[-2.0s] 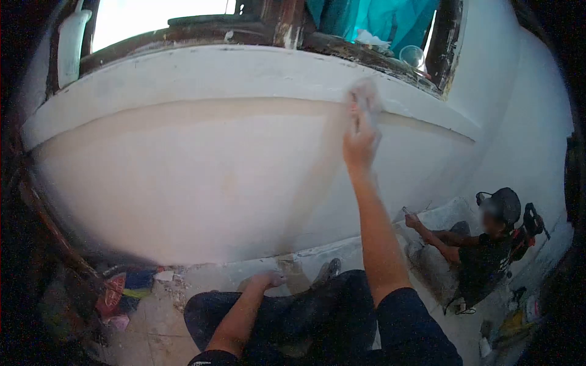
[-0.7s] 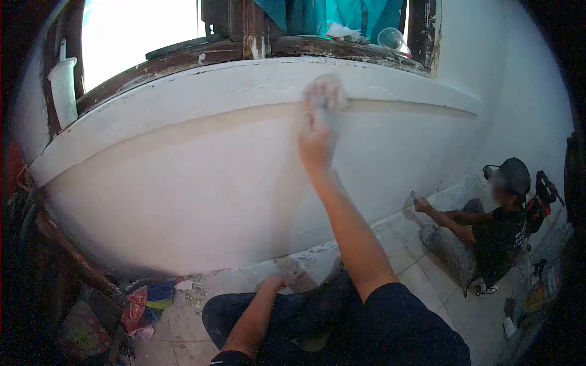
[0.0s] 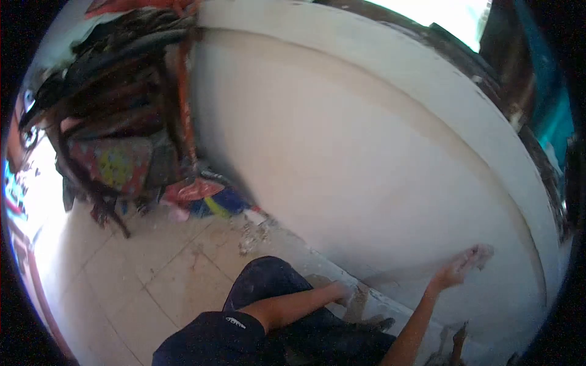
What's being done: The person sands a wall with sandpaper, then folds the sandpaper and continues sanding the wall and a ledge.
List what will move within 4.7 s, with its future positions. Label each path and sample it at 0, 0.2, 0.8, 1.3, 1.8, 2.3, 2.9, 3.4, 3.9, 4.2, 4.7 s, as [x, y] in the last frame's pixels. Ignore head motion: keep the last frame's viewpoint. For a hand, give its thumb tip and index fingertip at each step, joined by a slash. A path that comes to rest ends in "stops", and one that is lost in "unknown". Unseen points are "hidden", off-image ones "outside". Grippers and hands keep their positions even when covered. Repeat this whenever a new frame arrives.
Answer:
dusty folded piece of sandpaper: [479, 255] [446, 265] [459, 265] [462, 265] [465, 259] [452, 258] [453, 270] [467, 267] [476, 256] [482, 261] [493, 250]
right hand: [461, 255]/[471, 252] [437, 264]/[449, 256] [428, 258]/[454, 256] [430, 253]/[459, 255] [439, 255]/[462, 255] [431, 256]/[457, 255] [427, 260]/[453, 261] [435, 252]/[465, 257] [443, 250]/[472, 253] [447, 249]/[477, 251] [466, 245]/[490, 245]

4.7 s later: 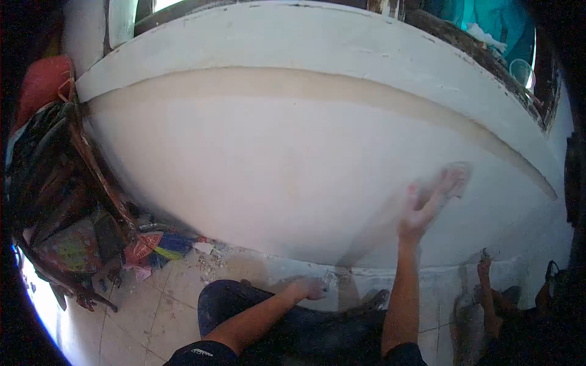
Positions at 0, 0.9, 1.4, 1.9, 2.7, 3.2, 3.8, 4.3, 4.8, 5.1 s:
dusty folded piece of sandpaper: [455, 177] [405, 198] [406, 207] [413, 210] [396, 206] [413, 216] [437, 199] [417, 197] [401, 206] [449, 203]
right hand: [415, 186]/[449, 172] [378, 207]/[405, 189] [382, 213]/[410, 197] [385, 216]/[415, 202] [375, 217]/[402, 198] [382, 220]/[413, 207] [391, 206]/[429, 191] [384, 210]/[420, 192] [376, 218]/[409, 199] [407, 203]/[439, 194]

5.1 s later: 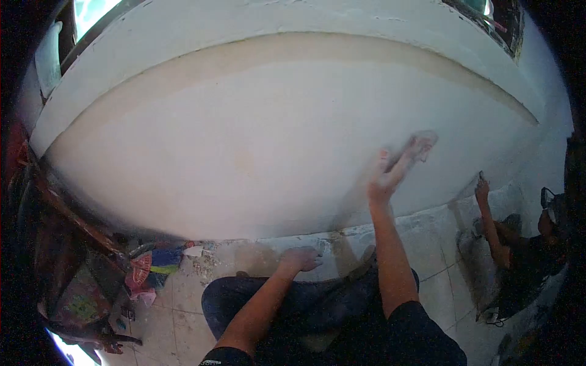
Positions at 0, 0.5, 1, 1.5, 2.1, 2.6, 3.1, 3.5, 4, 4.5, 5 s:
dusty folded piece of sandpaper: [421, 144] [412, 147] [383, 150] [364, 161] [417, 134] [405, 129] [368, 145] [384, 144] [356, 162] [346, 171] [364, 158]
left hand: [322, 262]/[319, 254] [321, 261]/[318, 255] [320, 258]/[318, 252] [320, 260]/[317, 256] [321, 262]/[318, 257] [321, 260]/[318, 255] [321, 261]/[318, 256] [326, 263]/[325, 242] [324, 263]/[324, 244] [320, 259]/[320, 244] [317, 261]/[314, 246]
right hand: [375, 153]/[408, 136] [371, 160]/[401, 140] [353, 167]/[380, 144] [360, 170]/[363, 149] [391, 146]/[406, 127] [380, 146]/[394, 124] [357, 167]/[357, 147] [373, 165]/[375, 141] [347, 176]/[352, 154] [341, 184]/[343, 161] [348, 177]/[354, 153]

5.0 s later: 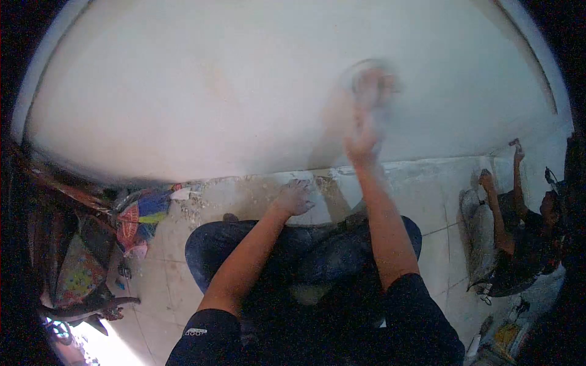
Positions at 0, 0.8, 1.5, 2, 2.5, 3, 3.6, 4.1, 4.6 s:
dusty folded piece of sandpaper: [374, 81] [351, 95] [382, 75] [378, 84] [377, 96] [413, 82] [433, 61] [395, 60] [369, 72]
left hand: [311, 201]/[309, 185] [312, 205]/[309, 194] [311, 204]/[309, 188] [311, 205]/[307, 188] [311, 205]/[309, 189] [313, 207]/[310, 190] [313, 207]/[308, 193] stops
right hand: [352, 104]/[361, 74] [350, 110]/[352, 86] [373, 97]/[382, 68] [382, 102]/[385, 75] [371, 111]/[376, 85] [398, 100]/[408, 75] [405, 80]/[420, 61] [382, 90]/[391, 56] [359, 93]/[366, 60]

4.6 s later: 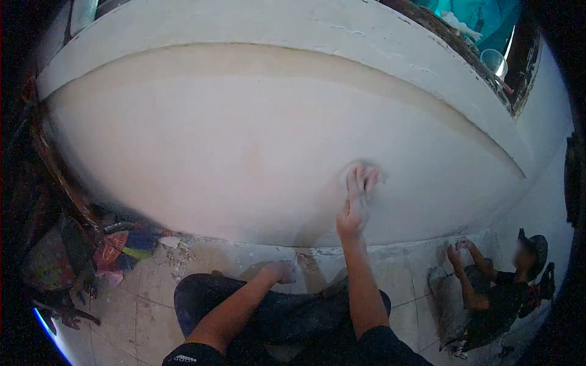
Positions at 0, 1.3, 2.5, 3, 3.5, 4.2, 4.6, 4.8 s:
dusty folded piece of sandpaper: [362, 176] [411, 119] [376, 165] [429, 144] [412, 60] [384, 75] [366, 124] [343, 175]
right hand: [352, 190]/[361, 167] [390, 142]/[406, 118] [360, 176]/[366, 152] [410, 162]/[423, 140] [408, 96]/[403, 57] [381, 118]/[376, 71] [346, 151]/[358, 121] [320, 192]/[333, 167]

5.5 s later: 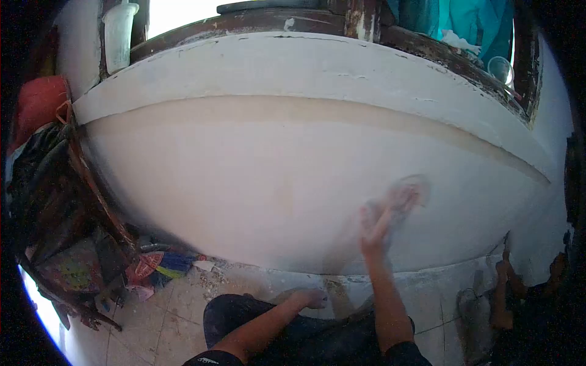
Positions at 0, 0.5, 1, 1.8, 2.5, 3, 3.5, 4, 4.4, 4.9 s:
dusty folded piece of sandpaper: [409, 190] [386, 209] [400, 219] [397, 215] [402, 203] [387, 214] [403, 209] [424, 206] [423, 201] [406, 205]
right hand: [366, 209]/[406, 191] [358, 227]/[388, 208] [364, 228]/[394, 209] [362, 229]/[390, 210] [370, 221]/[403, 201] [361, 226]/[391, 204] [374, 220]/[399, 202] [380, 219]/[407, 205] [388, 217]/[406, 203] [399, 217]/[408, 206]

